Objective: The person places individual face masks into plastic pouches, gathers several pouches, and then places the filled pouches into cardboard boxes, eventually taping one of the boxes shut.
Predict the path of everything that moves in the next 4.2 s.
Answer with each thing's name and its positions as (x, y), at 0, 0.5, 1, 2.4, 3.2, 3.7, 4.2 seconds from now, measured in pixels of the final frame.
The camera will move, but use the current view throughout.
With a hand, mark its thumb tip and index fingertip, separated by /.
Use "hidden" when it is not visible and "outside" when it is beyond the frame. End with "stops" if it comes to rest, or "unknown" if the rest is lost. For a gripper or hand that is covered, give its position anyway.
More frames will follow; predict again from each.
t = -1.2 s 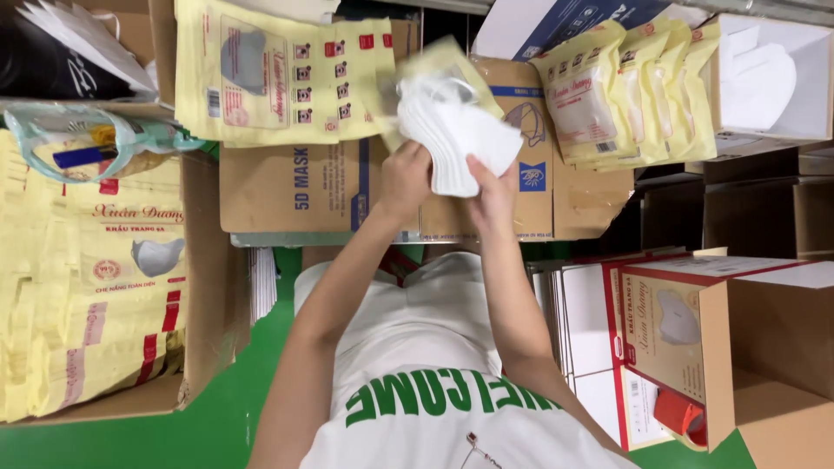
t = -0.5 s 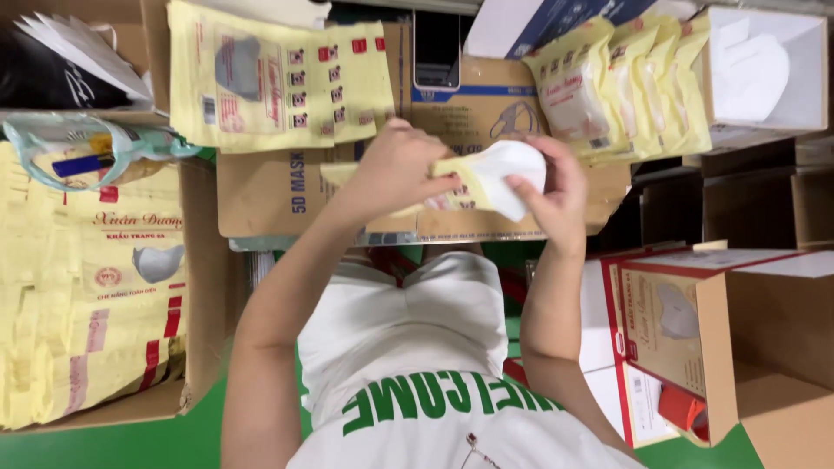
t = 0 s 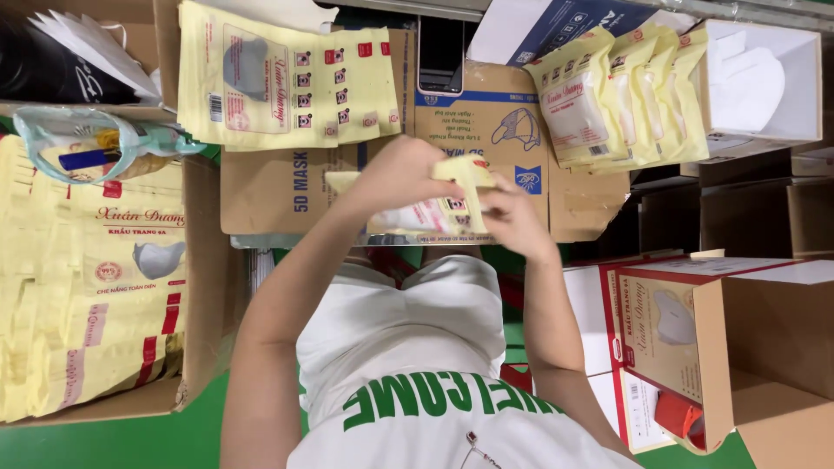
yellow plastic mask pouch: (424, 206) (424, 183) (419, 196) (563, 92) stops
stack of white face masks: hidden hidden hidden outside (470, 139) (450, 157) (486, 185)
left hand: (460, 199)/(440, 181) (435, 140)/(434, 148) (445, 164)/(442, 156) outside (467, 178)/(440, 108) (445, 180)/(421, 140) (349, 108)/(345, 91)
right hand: (473, 218)/(463, 199) (488, 190)/(495, 156) (466, 182)/(468, 174) (482, 189)/(482, 178) (444, 198)/(497, 136) (447, 197)/(487, 143) (499, 185)/(495, 172)

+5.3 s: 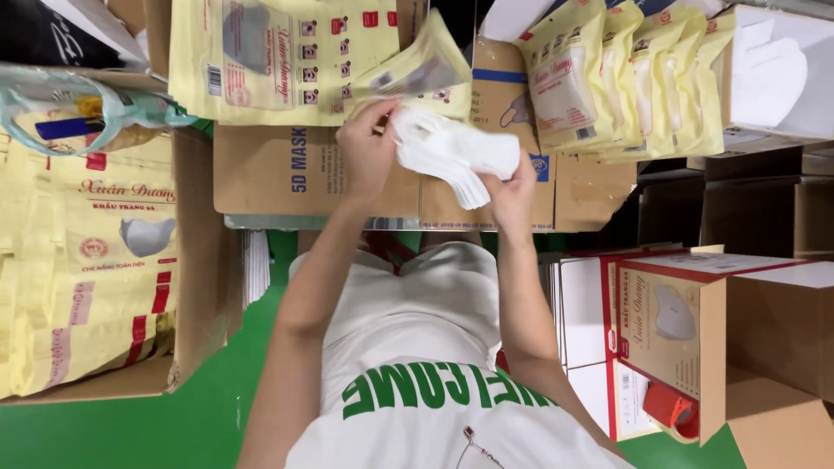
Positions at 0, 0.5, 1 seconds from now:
stack of white face masks: (453, 151) (482, 182) hidden
yellow plastic mask pouch: (417, 78) (398, 148) (406, 203)
left hand: (399, 112)/(395, 100) (439, 185)/(436, 160) (458, 181)/(442, 169)
right hand: (477, 168)/(494, 144) (485, 188)/(494, 164) (459, 208)/(451, 182)

